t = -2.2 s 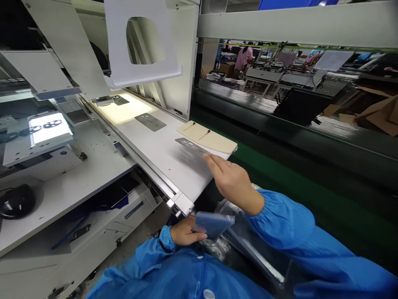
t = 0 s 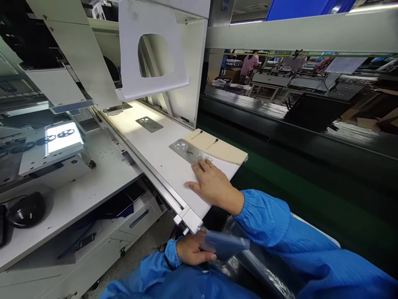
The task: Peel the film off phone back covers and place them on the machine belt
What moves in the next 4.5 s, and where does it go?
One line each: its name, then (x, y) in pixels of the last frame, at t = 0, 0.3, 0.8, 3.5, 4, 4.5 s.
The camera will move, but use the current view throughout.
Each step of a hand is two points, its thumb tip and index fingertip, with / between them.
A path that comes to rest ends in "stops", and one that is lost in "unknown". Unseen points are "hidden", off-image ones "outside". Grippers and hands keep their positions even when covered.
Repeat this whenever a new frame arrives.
grey patterned phone back cover: (189, 153) (161, 132) stops
grey patterned phone back cover: (224, 243) (224, 245) (223, 250) (193, 226) (200, 231) outside
right hand: (184, 184)/(193, 164) (197, 189)/(201, 182) (254, 261)/(239, 257) unknown

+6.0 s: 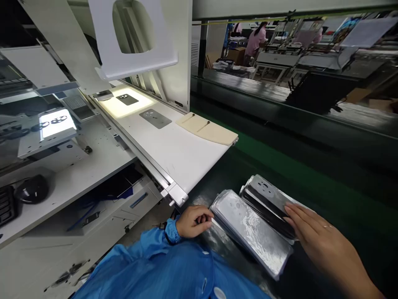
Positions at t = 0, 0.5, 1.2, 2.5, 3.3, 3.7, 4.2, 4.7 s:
grey patterned phone back cover: (274, 196) (199, 145) (182, 138) (179, 132) (173, 135) stops
film-wrapped phone back covers: (252, 230) (252, 230) hidden hidden (246, 223) (246, 222) (248, 233) (196, 230)
left hand: (212, 224)/(214, 219) (210, 225)/(213, 220) (209, 225)/(212, 220) (209, 226)/(212, 220) (224, 232)/(228, 223) (225, 232)/(230, 223) (217, 233)/(220, 224) (206, 233)/(210, 206)
right hand: (290, 222)/(290, 204) (232, 167)/(218, 152) (179, 171)/(188, 153) (182, 171)/(189, 152) (255, 243)/(265, 224) (256, 243)/(269, 228) (282, 240)/(276, 237) (204, 230)/(197, 222)

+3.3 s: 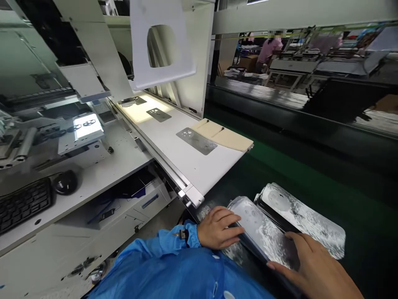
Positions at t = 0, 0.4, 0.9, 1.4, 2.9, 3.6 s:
film-wrapped phone back covers: (262, 233) (263, 231) (266, 241) (213, 232) (220, 203) (226, 194)
left hand: (238, 241)/(243, 231) (239, 241)/(245, 232) (232, 240)/(237, 230) (221, 239)/(225, 212) (215, 222)/(219, 205) (219, 215)/(219, 203)
right hand: (273, 255)/(284, 237) (274, 255)/(289, 241) (305, 252)/(298, 249) (224, 231)/(216, 224) (241, 200)/(234, 204) (255, 182)/(249, 182)

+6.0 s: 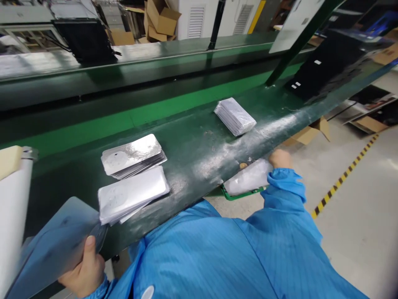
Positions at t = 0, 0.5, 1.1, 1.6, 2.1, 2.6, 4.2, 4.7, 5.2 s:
grey patterned phone back cover: (131, 154) (136, 151) (43, 166) outside outside hidden hidden hidden outside
film-wrapped phone back covers: (53, 248) (80, 235) (93, 224) (87, 235) (84, 236) (82, 237) hidden hidden (69, 256)
left hand: (99, 232)/(85, 233) (96, 232)/(97, 230) (92, 235)/(94, 222) (86, 244)/(88, 228) (83, 243)/(91, 223) (83, 244)/(87, 224) unknown

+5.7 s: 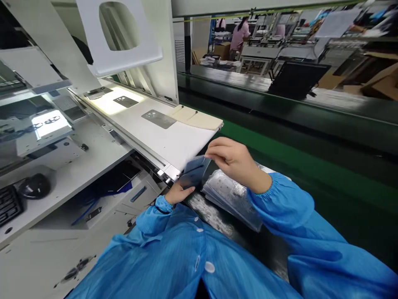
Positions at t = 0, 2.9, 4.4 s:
film-wrapped phone back covers: (194, 172) (183, 172) (197, 202)
grey patterned phone back cover: (261, 176) (261, 176) (222, 173)
left hand: (196, 188)/(196, 182) (191, 192)/(192, 186) (200, 182)/(213, 189)

